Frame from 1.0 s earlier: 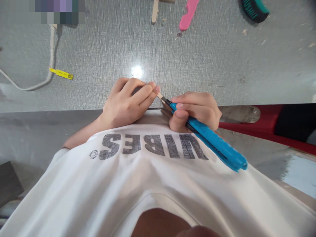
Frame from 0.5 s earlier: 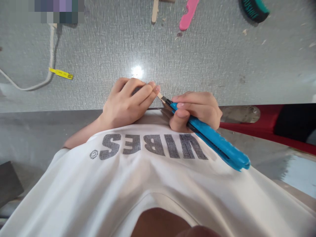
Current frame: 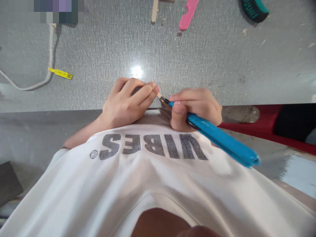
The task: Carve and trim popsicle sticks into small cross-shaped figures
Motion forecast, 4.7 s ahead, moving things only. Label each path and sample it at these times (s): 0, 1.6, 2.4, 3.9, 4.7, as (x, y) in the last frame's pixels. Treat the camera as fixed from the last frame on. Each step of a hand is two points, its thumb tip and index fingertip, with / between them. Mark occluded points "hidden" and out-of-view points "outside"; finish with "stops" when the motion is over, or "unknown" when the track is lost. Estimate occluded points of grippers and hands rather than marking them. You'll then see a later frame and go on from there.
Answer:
blue utility knife: (215, 136) (283, 94) (227, 101) (218, 111) (230, 113)
wooden popsicle stick: (158, 93) (157, 77) (159, 86) stops
left hand: (146, 97)/(159, 90) (150, 99)/(153, 84) (145, 97)/(154, 94) stops
right hand: (172, 107)/(172, 107) (232, 81)/(192, 78) (169, 86)/(172, 82) (164, 89)/(168, 92) (181, 91)/(183, 84)

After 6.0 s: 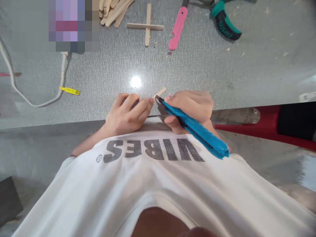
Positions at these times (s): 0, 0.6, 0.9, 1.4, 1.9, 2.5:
blue utility knife: (195, 128) (191, 129) (209, 121) (196, 126) (197, 124) (198, 124)
left hand: (143, 106)/(154, 104) (146, 106)/(153, 105) (147, 106)/(151, 104) (144, 107)/(147, 111) stops
right hand: (162, 120)/(164, 109) (161, 110)/(163, 111) (172, 103)/(172, 99) (166, 107)/(166, 102) stops

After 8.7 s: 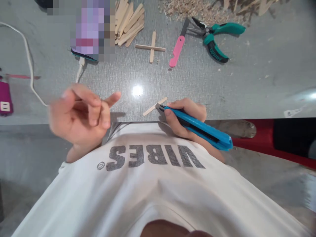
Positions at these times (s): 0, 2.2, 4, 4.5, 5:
left hand: (57, 76)/(87, 103) (110, 94)/(125, 95) unknown

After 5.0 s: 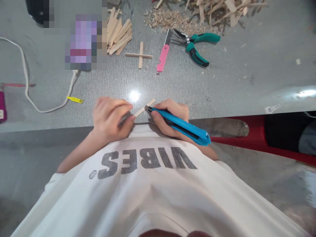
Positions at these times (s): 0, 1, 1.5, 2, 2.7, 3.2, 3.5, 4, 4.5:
blue utility knife: (180, 125) (183, 124) (173, 130) (175, 126) (177, 120) (182, 121) (182, 121) (180, 124) (181, 126)
left hand: (138, 122)/(137, 109) (140, 116)/(140, 112) stops

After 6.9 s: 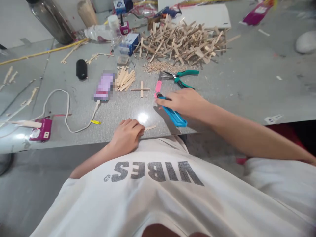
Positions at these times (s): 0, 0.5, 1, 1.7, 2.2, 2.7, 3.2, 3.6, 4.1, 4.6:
blue utility knife: (172, 113) (163, 96) (166, 99) stops
wooden popsicle stick: (148, 129) (156, 122) (141, 80) (137, 79) (141, 81) (143, 84) (143, 84) (141, 87) (145, 85) (144, 83)
teal-handled pliers: (180, 77) (180, 77) (178, 77) (174, 72) (166, 85) (167, 85) (166, 85) (166, 88) (168, 88) (166, 85)
left hand: (139, 129)/(141, 132) (147, 119)/(147, 121) (140, 89)/(139, 91) (138, 87)/(137, 89) (139, 89)/(139, 90) (141, 90)/(140, 91) (143, 89)/(141, 91) (143, 90)/(142, 95) (144, 91)/(142, 97) (142, 90)/(142, 91)
right hand: (161, 104)/(157, 102) (158, 89)/(150, 89) (175, 87)/(177, 74) (175, 78)/(169, 73) (161, 91)/(160, 86) (161, 92)/(159, 86) (160, 92)/(159, 87) (158, 95)/(160, 92) (162, 94)/(160, 93) (167, 91)/(161, 84)

